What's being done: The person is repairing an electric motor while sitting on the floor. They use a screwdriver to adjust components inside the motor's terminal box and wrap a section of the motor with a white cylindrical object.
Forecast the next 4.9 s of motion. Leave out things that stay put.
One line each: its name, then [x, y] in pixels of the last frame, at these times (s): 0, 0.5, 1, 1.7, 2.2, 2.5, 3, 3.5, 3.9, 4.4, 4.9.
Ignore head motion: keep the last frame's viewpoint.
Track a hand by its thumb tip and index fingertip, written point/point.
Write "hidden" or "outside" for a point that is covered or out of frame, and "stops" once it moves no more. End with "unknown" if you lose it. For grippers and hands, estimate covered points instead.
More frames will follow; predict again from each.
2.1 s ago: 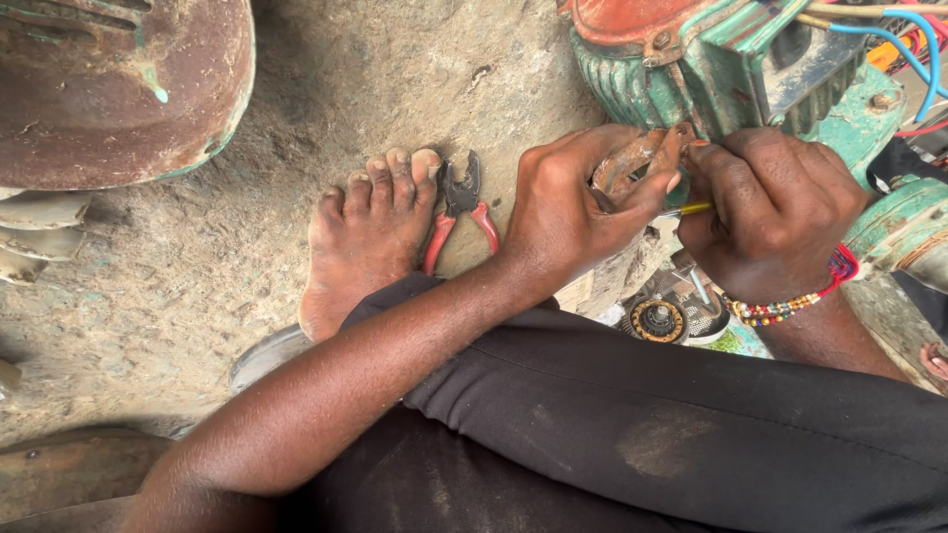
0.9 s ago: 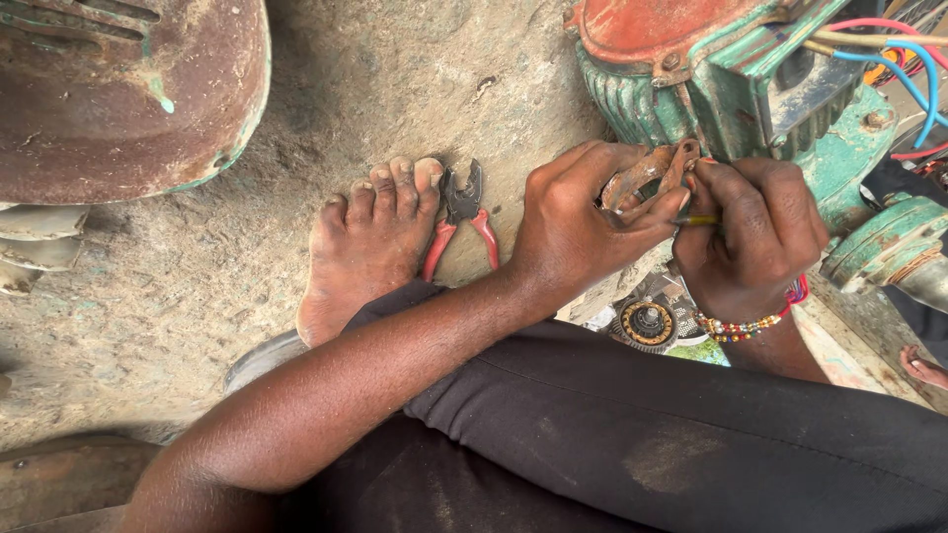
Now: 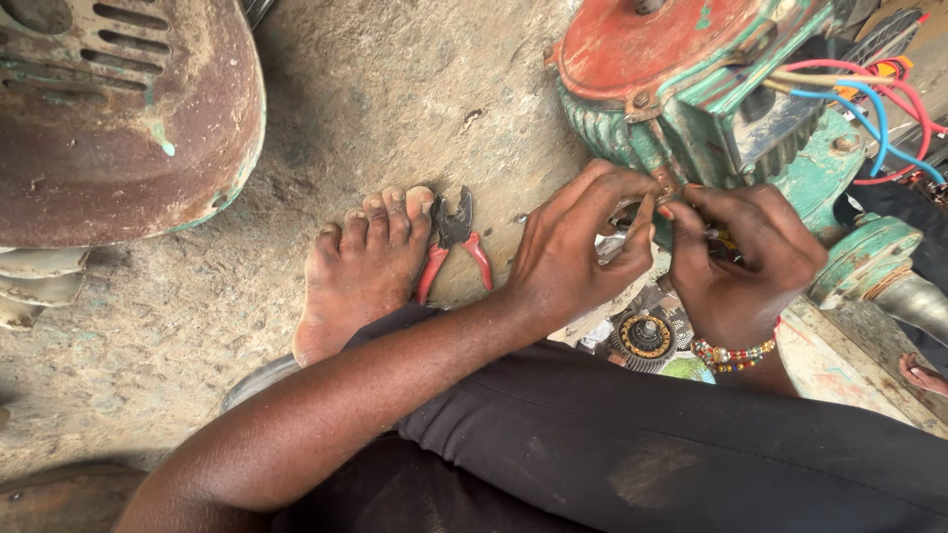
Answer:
yellow-handled screwdriver: [723, 240] [711, 268] [727, 270] [722, 236] [756, 224] [741, 220] [753, 268] [762, 235] [756, 229] [734, 201] [711, 194]
rusty metal clamp bracket: [637, 218] [656, 240] [666, 230] [654, 198] [666, 183] [662, 183] [677, 178] [667, 170] [667, 169] stops
left hand: [647, 231]/[649, 183] [652, 246]/[660, 225] [674, 243]/[679, 216] [671, 227]/[652, 202] [677, 193]/[651, 196] [673, 178]/[643, 190] [683, 177]/[655, 186] [673, 172]/[651, 184] [676, 172]/[653, 185] [676, 168]/[652, 183] [668, 166]/[658, 175]
right hand: [677, 203]/[694, 187] [684, 220]/[686, 207] [695, 218]/[700, 211] [680, 195]/[686, 196] [688, 185]/[707, 206] [685, 190]/[695, 194] [721, 270]/[755, 216] [759, 262]/[775, 233] [755, 258]/[764, 227] [764, 258]/[758, 223] [732, 238]/[752, 224]

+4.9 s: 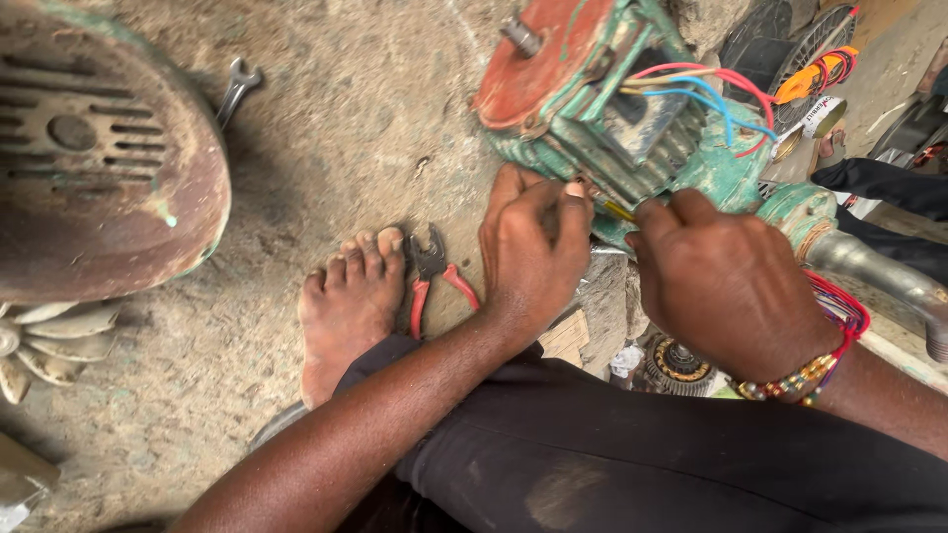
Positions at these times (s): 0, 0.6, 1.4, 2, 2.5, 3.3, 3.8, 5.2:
rusty metal clamp bracket: [578, 190] [567, 189] [550, 204] [547, 211] [546, 215] [548, 209] [549, 204] [565, 218]
left hand: [575, 193]/[573, 201] [576, 212]/[570, 193] [563, 228]/[559, 203] [562, 233]/[553, 208] [562, 227]/[554, 203] [566, 229]/[558, 204] [567, 224]/[555, 199] [562, 242]/[560, 222]
right hand: [647, 248]/[664, 233] [625, 235]/[654, 221] [641, 237]/[647, 222] [626, 236]/[648, 217] [635, 227]/[656, 234] [630, 235]/[655, 234] [644, 236]/[668, 233] [648, 220]/[658, 222]

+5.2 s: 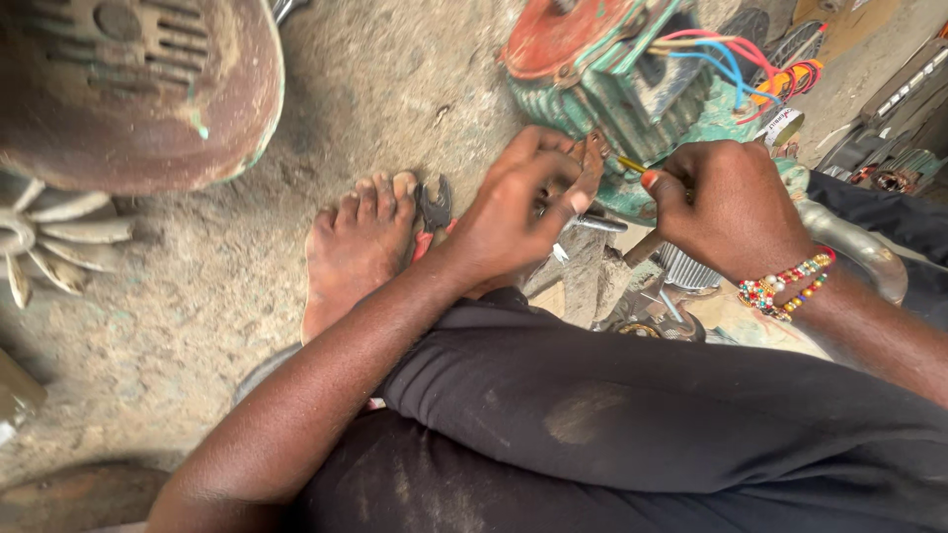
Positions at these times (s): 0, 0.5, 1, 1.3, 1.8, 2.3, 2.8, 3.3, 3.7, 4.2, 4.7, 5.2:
yellow-handled screwdriver: [634, 167] [634, 214] [576, 207] [640, 254] [628, 285] [649, 282] [654, 273] [596, 233] [595, 254] [614, 257] [601, 258] [620, 250]
small metal screw: hidden hidden hidden hidden hidden hidden hidden [568, 218] [572, 225] [576, 236] [575, 228] [584, 231]
left hand: [575, 197]/[573, 178] [564, 160]/[554, 160] [563, 158]/[555, 163] [458, 63]/[452, 51] outside outside outside [550, 212]/[552, 198] [560, 232]/[566, 215] [565, 240]/[572, 234] [566, 243]/[581, 219] [574, 240]/[580, 224]
right hand: [656, 181]/[664, 186] [611, 218]/[620, 195] [565, 211]/[578, 191] [625, 243]/[624, 229] [618, 276]/[618, 263] [639, 265]/[640, 255] [642, 255]/[647, 246] [572, 224]/[588, 203] [571, 237]/[579, 218] [588, 235]/[589, 231] [573, 236]/[588, 217] [579, 239]/[592, 226]

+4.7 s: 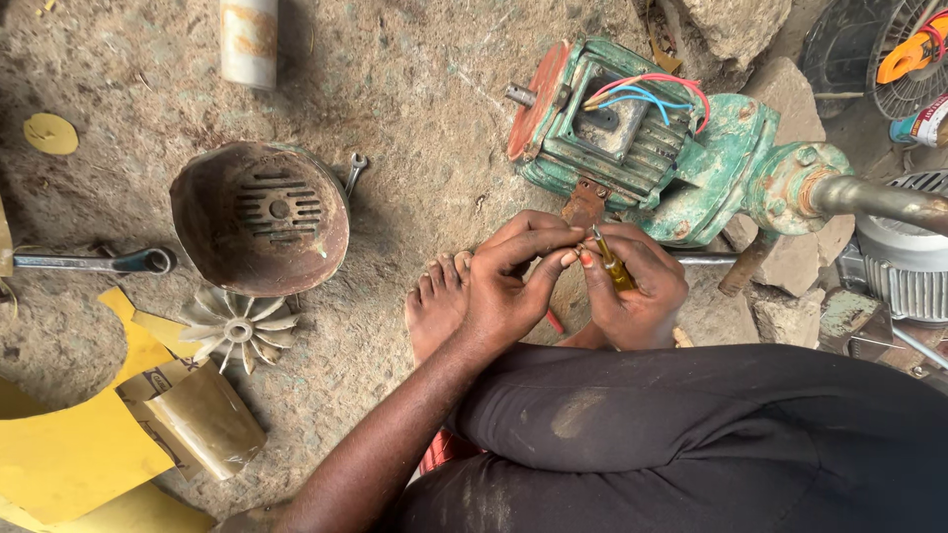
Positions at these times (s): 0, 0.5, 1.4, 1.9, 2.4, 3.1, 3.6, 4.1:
yellow-handled screwdriver: [615, 266] [628, 256] [633, 236] [628, 247] [622, 209] [628, 192] [629, 182] [635, 194]
rusty metal clamp bracket: [584, 204] [584, 204] [584, 204] [584, 204] [584, 204] [581, 226] [577, 226] [569, 222]
small metal screw: [579, 247] [591, 248] [593, 231] hidden hidden [593, 191] [592, 191] [601, 189]
left hand: [573, 259]/[577, 239] [582, 257]/[586, 244] [582, 247]/[586, 231] [580, 230]/[594, 211] [545, 206]/[550, 186] [567, 218]/[572, 201] [561, 220]/[568, 207] [551, 216]/[560, 205]
right hand: [584, 255]/[591, 237] [589, 256]/[598, 243] [602, 236]/[604, 227] [603, 226]/[606, 214] [605, 201]/[609, 191] [599, 199]/[604, 193] [597, 200]/[610, 192] [609, 199]/[611, 190]

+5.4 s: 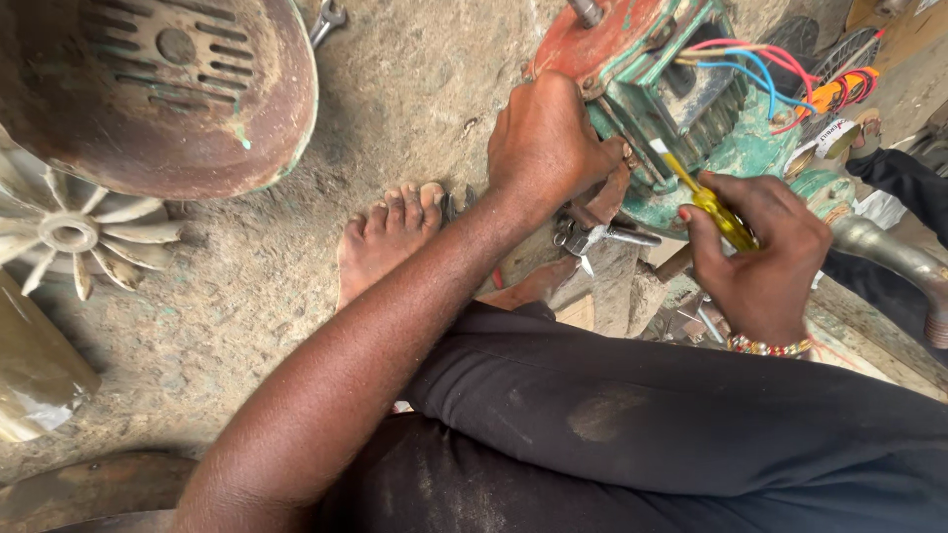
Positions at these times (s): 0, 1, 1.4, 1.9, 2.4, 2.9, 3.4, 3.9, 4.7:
yellow-handled screwdriver: [707, 201] [658, 174] [661, 174] [661, 182] [644, 175] [644, 171] [646, 169] [640, 171] [656, 184]
left hand: [616, 149]/[578, 150] [612, 143]/[580, 144] [602, 144]/[574, 141] [601, 142]/[571, 134] [604, 144]/[574, 145] [604, 145]/[572, 146] [601, 143]/[573, 142] [602, 143]/[572, 131] [606, 142]/[571, 119]
right hand: [691, 204]/[704, 178] [685, 179]/[687, 178] [672, 185]/[691, 179] [656, 194]/[691, 185] [660, 200]/[693, 197] [654, 195]/[692, 188] [653, 191]/[693, 183] [645, 193]/[688, 180] [658, 194]/[690, 166]

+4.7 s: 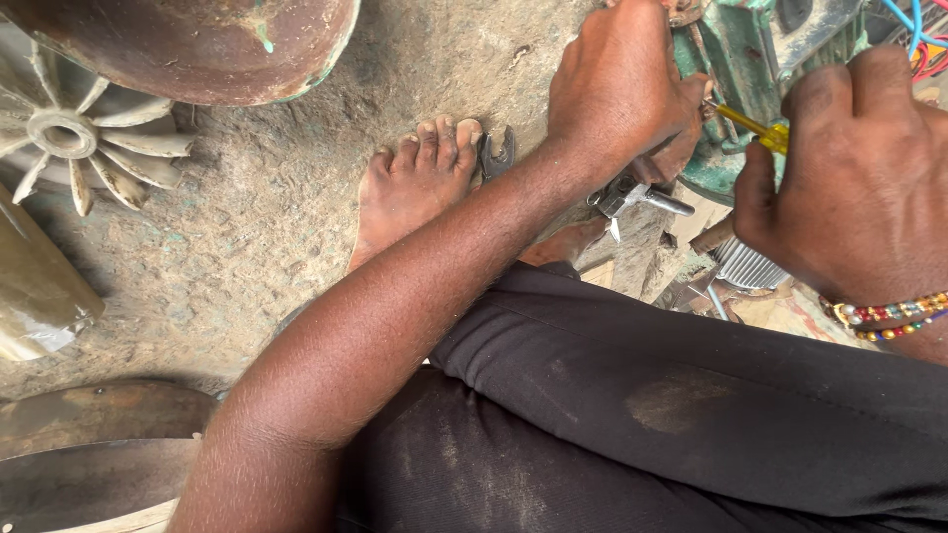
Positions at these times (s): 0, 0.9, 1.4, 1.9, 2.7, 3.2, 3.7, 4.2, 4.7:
yellow-handled screwdriver: [761, 132] [767, 126] [738, 108] [744, 113] [739, 109] [734, 109] [771, 136] [743, 113] [744, 100]
rusty metal clamp bracket: [674, 150] [673, 148] [679, 140] [672, 122] [671, 116] [688, 115] [704, 121] [676, 115] [673, 98]
small metal screw: [708, 102] [708, 99] [708, 94] [709, 89] [700, 83] hidden hidden hidden hidden
left hand: [698, 77]/[662, 43] [694, 78]/[659, 53] [683, 88]/[659, 94] [689, 127]/[681, 102] [665, 139]/[670, 91] [671, 151]/[688, 70] [675, 147]/[689, 77] [667, 148]/[669, 88] [667, 144]/[679, 101]
right hand: [761, 145]/[812, 112] [753, 133]/[808, 119] [776, 120]/[803, 131] [765, 128]/[786, 125] [768, 123]/[785, 116] [752, 115]/[769, 112] [732, 112]/[741, 99] [723, 97]/[722, 96] [724, 93]/[726, 87]

